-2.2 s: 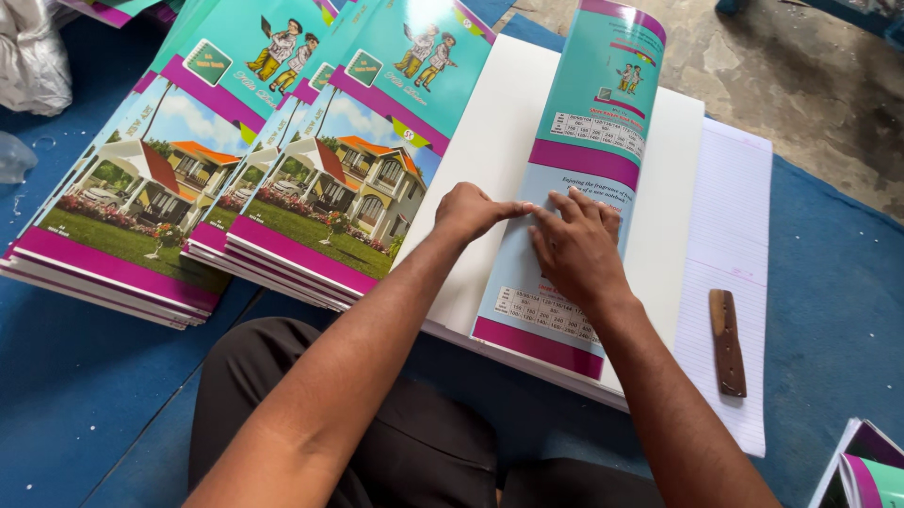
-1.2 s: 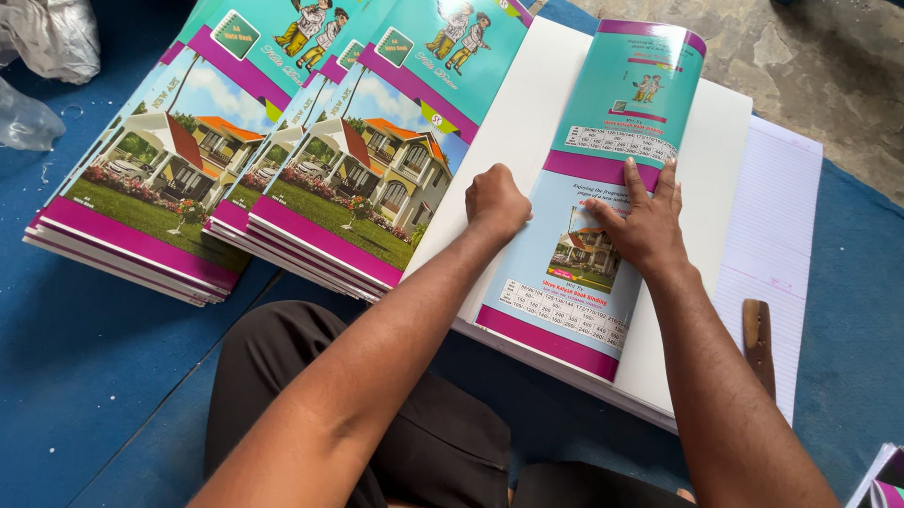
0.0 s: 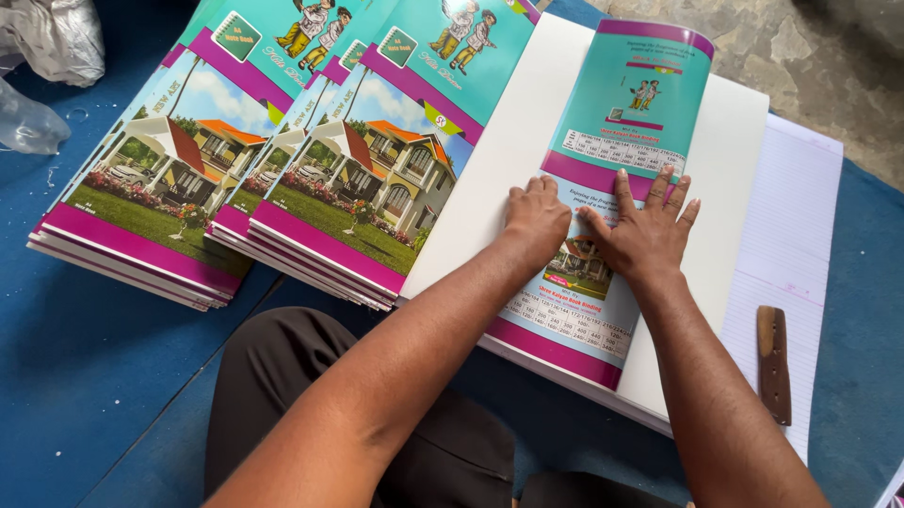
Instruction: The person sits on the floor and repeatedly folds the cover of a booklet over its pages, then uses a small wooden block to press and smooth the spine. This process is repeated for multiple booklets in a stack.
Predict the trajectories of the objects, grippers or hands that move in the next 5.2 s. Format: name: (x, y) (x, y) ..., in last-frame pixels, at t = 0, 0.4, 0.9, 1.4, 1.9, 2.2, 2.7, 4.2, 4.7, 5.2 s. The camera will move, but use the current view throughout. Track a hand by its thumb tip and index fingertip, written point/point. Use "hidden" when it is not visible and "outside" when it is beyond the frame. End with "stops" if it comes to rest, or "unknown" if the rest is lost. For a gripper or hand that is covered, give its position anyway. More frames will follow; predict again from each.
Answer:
small brown wooden block: (774, 364) (774, 364) (774, 364) (774, 364) (790, 355) (732, 279) (669, 220) (716, 83) (698, 128) (670, 197)
left hand: (547, 234)/(546, 214) (552, 280)/(555, 200) (540, 268)/(589, 198) (537, 269)/(586, 201) (546, 269)/(585, 203) (550, 270)/(586, 202) (550, 271)/(584, 202) (555, 260)/(582, 203) (550, 273)/(586, 203) (546, 274)/(583, 199)
right hand: (581, 212)/(622, 173) (586, 213)/(625, 178) (605, 225)/(632, 180) (760, 326)/(789, 307) (750, 354)/(764, 343) (712, 287)/(701, 251) (665, 244)/(650, 207) (714, 114)/(717, 83) (695, 159)/(691, 120) (665, 219)/(656, 180)

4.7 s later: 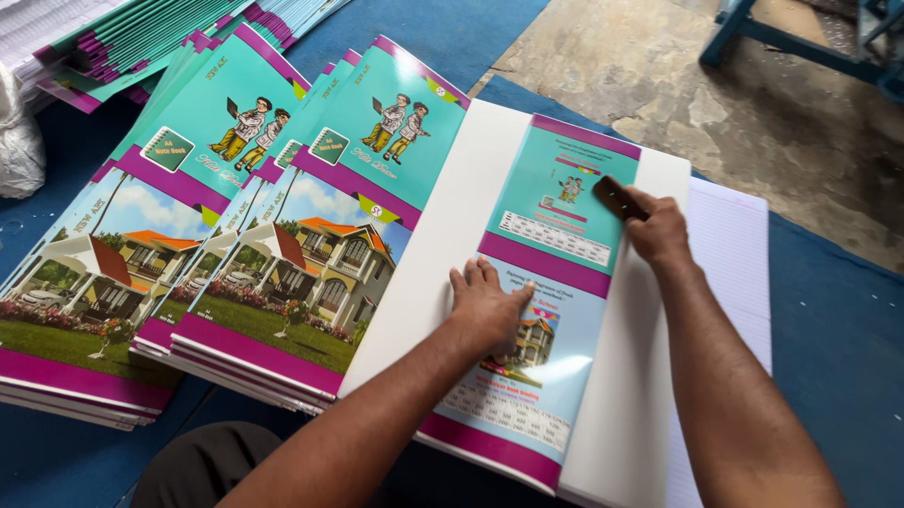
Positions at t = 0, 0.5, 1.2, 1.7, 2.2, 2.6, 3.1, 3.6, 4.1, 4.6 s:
teal and magenta booklet: (542, 274) (538, 270) (535, 276) (535, 272) (535, 275) (525, 275) (520, 239) (423, 196) (344, 198) (345, 202)
small brown wooden block: (627, 206) (601, 274) (574, 424) (574, 468) (690, 406) (711, 431) (717, 433) stops
stack of folded booklets: (346, 209) (346, 209) (346, 209) (346, 209) (346, 209) (346, 209) (346, 209) (346, 209) (346, 209) (330, 218)
left hand: (500, 361)/(531, 282) (497, 361)/(528, 278) (494, 357)/(527, 277) (495, 351)/(523, 274) (596, 370)/(559, 292) (584, 357)/(558, 295) (550, 270)/(545, 267) (370, 173)/(377, 170) (262, 220)/(262, 194) (303, 229)/(241, 194)
right hand: (637, 224)/(627, 187) (613, 290)/(599, 252) (592, 436)/(558, 399) (599, 477)/(556, 448) (688, 412)/(682, 366) (719, 434)/(726, 398) (673, 386)/(693, 354) (499, 353)/(514, 317) (374, 342)/(394, 300) (376, 350)/(394, 310)

